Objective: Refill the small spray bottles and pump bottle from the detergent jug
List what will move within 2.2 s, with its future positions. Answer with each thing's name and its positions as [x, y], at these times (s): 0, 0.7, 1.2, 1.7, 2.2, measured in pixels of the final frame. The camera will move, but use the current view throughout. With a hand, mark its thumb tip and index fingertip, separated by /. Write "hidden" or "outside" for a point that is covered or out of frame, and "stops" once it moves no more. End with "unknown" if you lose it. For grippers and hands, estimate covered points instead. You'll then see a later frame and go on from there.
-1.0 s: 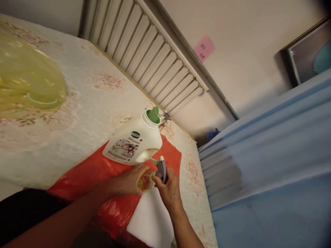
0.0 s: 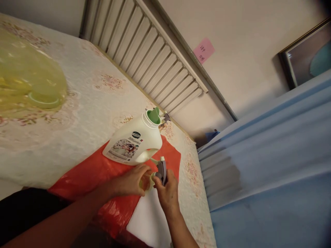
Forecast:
left hand: [144, 191]/[152, 175] [144, 196]/[150, 174] [146, 194]/[151, 175] [146, 198]/[151, 175] [146, 197]/[151, 176]
right hand: [155, 176]/[160, 179] [156, 176]/[159, 179] [157, 177]/[160, 181] [154, 182]/[155, 174] [153, 181]/[156, 176]

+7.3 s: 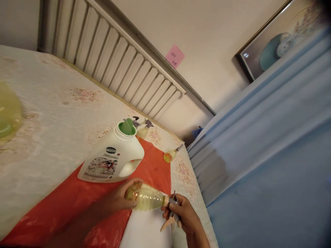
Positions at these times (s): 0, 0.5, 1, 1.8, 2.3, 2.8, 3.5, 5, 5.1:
ribbed yellow spray bottle body: [145, 197] [143, 201] [144, 197] [143, 198] [142, 195] [142, 196] [137, 202] [128, 197] [128, 197]
gray spray head with peach trigger: [172, 204] [172, 205] [174, 201] [175, 201] [175, 199] [172, 202] [164, 205] [160, 190] [160, 191]
left hand: [137, 202]/[141, 182] [137, 184]/[140, 191] [137, 205]/[141, 182] [137, 184]/[139, 189] [136, 182]/[137, 183] unknown
right hand: [168, 204]/[167, 203] [162, 214]/[164, 203] [165, 205]/[168, 201] [166, 206]/[168, 198] [167, 203]/[169, 198] [162, 208]/[164, 200] [155, 212]/[157, 202] [169, 197]/[169, 192] [168, 206]/[165, 203]

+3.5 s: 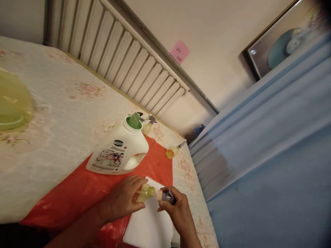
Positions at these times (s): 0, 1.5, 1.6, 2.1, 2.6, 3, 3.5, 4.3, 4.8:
ribbed yellow spray bottle body: [142, 194] [133, 188] [133, 189] [129, 187] [131, 190] stops
gray spray head with peach trigger: [167, 197] [163, 184] stops
left hand: [140, 204]/[148, 180] [137, 193]/[131, 170] [136, 193]/[127, 169] [133, 196]/[120, 175] [135, 198]/[123, 178] [135, 198]/[124, 178] [135, 199]/[125, 179] [130, 201]/[123, 178] [129, 200]/[123, 178]
right hand: [160, 202]/[160, 194] [171, 191]/[171, 186] [170, 199]/[168, 196] [167, 208]/[162, 209] [167, 210]/[163, 210] stops

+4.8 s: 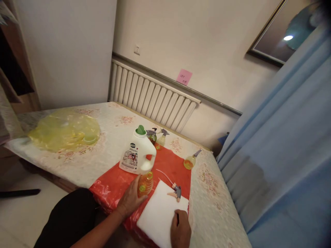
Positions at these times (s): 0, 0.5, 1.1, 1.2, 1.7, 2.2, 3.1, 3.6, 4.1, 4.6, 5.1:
white detergent jug with green spout: [138, 153] [138, 153] [138, 153] [138, 153] [138, 153] [138, 153] [138, 153] [138, 153] [138, 153] [135, 153] [144, 138]
right hand: [178, 213]/[175, 213] [177, 213]/[175, 213] [178, 213]/[174, 213] [178, 213]/[174, 213] [178, 213]/[175, 212] [177, 212]/[174, 212] [177, 212]/[174, 213] [178, 207]/[176, 207] [158, 163]/[159, 159] [144, 153]/[146, 151] [155, 141]/[157, 139]

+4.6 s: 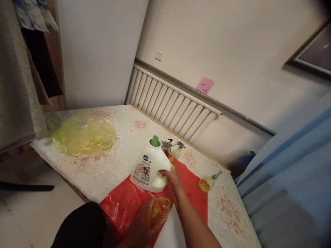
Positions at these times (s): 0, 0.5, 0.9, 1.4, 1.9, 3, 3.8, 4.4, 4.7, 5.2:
white detergent jug with green spout: [151, 167] [166, 156] [208, 193] outside outside outside outside outside stops
right hand: [161, 170]/[162, 166] [178, 161]/[180, 159] [224, 193]/[227, 192] outside/[240, 245] outside/[222, 244] [223, 246]/[211, 228] [222, 241]/[212, 227] stops

